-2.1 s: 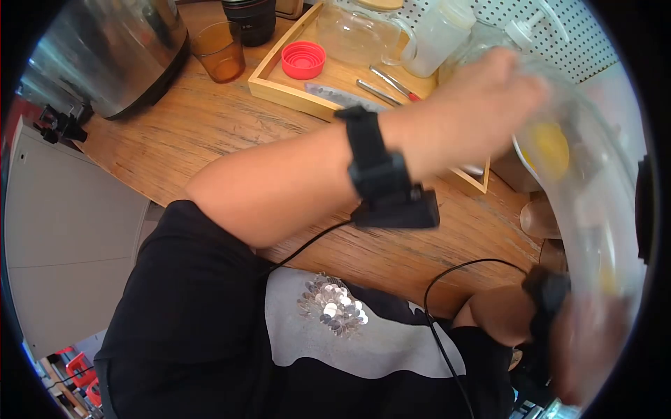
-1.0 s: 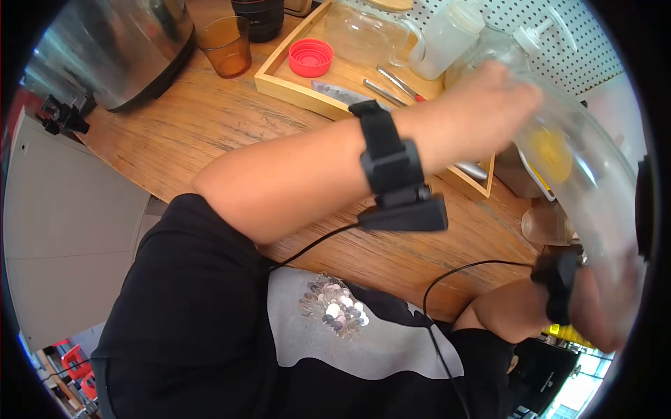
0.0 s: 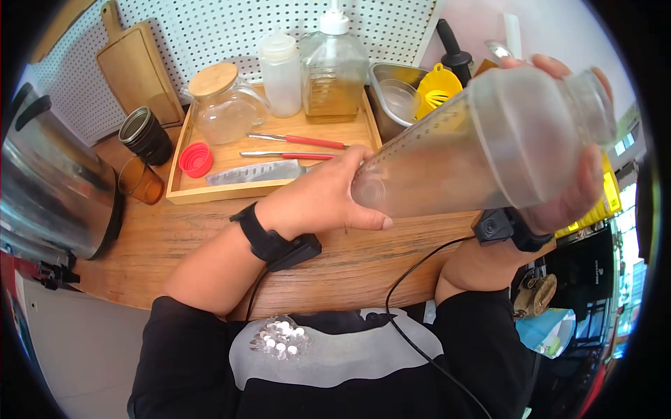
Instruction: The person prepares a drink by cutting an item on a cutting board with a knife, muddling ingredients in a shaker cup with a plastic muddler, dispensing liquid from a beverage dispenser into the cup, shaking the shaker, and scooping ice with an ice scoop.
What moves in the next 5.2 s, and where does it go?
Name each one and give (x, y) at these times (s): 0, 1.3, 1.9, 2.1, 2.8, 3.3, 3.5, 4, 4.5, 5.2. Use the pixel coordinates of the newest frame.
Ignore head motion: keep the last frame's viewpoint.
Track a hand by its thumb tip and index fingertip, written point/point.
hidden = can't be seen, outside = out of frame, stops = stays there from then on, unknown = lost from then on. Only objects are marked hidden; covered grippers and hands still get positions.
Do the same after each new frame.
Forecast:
clear plastic shaker cup: (440, 162) (410, 167) (414, 168) (413, 167) (411, 165) (410, 163) (396, 163) stops
clear domed shaker lid: (545, 131) (464, 75) (439, 91) (440, 90) (423, 88) (406, 85) stops
left hand: (384, 225)/(367, 160) (392, 234)/(385, 146) stops
right hand: (603, 151)/(551, 52) (509, 59)/(471, 51) (470, 61)/(427, 66) (476, 63)/(432, 63) (456, 70)/(420, 71) (422, 71)/(417, 74) (419, 77)/(417, 77) (566, 157)/(574, 158) (573, 168)/(575, 176) (593, 196)/(583, 207)

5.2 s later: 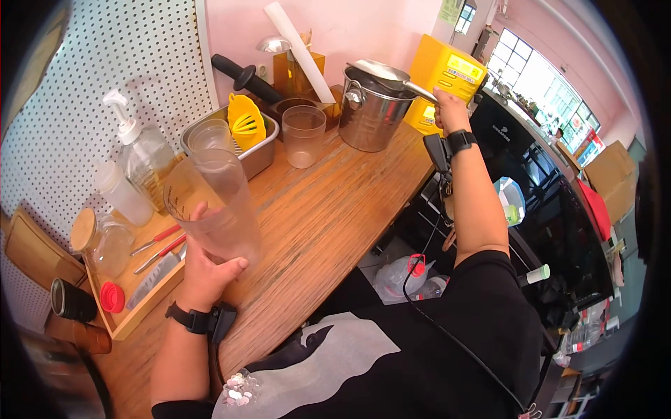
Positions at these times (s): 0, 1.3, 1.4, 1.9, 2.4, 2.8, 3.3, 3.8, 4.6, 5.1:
clear plastic shaker cup: (215, 213) (229, 200) (227, 199) (228, 200) (121, 260) (80, 373) (94, 395) (86, 384) (76, 375) (80, 387)
metal ice scoop: (386, 75) (285, 90) (321, 39) (393, 84) (387, 83) hidden hidden hidden hidden (400, 79)
left hand: (246, 260)/(204, 202) (247, 259)/(206, 199) (246, 258)/(205, 199) (243, 258)/(195, 201) (164, 317)/(119, 254) (106, 390)/(75, 371) (110, 404)/(80, 398) (105, 398)/(71, 388) (97, 403)/(60, 381) unknown
right hand: (434, 87)/(432, 102) outside (431, 3)/(425, 14) (412, 57)/(417, 61) (406, 78)/(412, 81) (286, 187)/(277, 179) (202, 317)/(200, 318) (199, 302)/(198, 307) (197, 304)/(197, 308) (201, 313)/(201, 313)

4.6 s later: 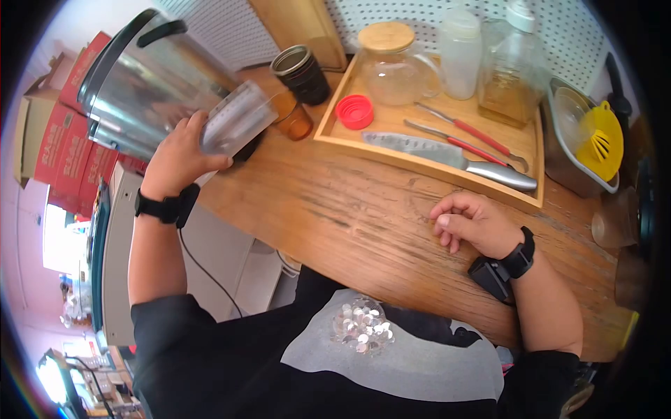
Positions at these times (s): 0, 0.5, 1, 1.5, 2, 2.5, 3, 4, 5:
clear plastic shaker cup: (231, 126) (222, 135) (423, 177) (479, 199) (497, 200) (410, 359) (410, 359) (548, 210) (540, 227)
long wooden spoon: hidden hidden hidden hidden hidden hidden (211, 62) (253, 128) (253, 128)
left hand: (222, 162)/(202, 115) (220, 165)/(196, 130) (431, 267)/(422, 164) (481, 290)/(487, 168) (474, 279)/(486, 160) unknown
right hand: (438, 219)/(429, 218) (436, 236)/(431, 230) unknown

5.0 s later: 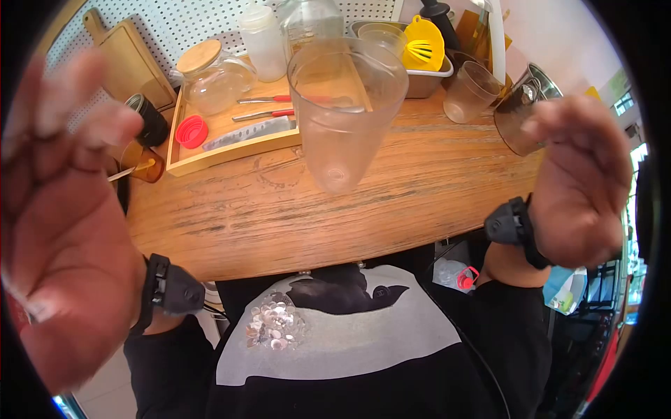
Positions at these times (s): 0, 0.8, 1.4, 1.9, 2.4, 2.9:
clear plastic shaker cup: (344, 115) (344, 115) (428, 81) (451, 71) (455, 75) (456, 80)
right hand: (618, 264)/(586, 105) (584, 172)/(541, 16) (416, 114)/(446, 42) (446, 71)/(473, 42) (460, 83)/(479, 48) (484, 96)/(489, 81)

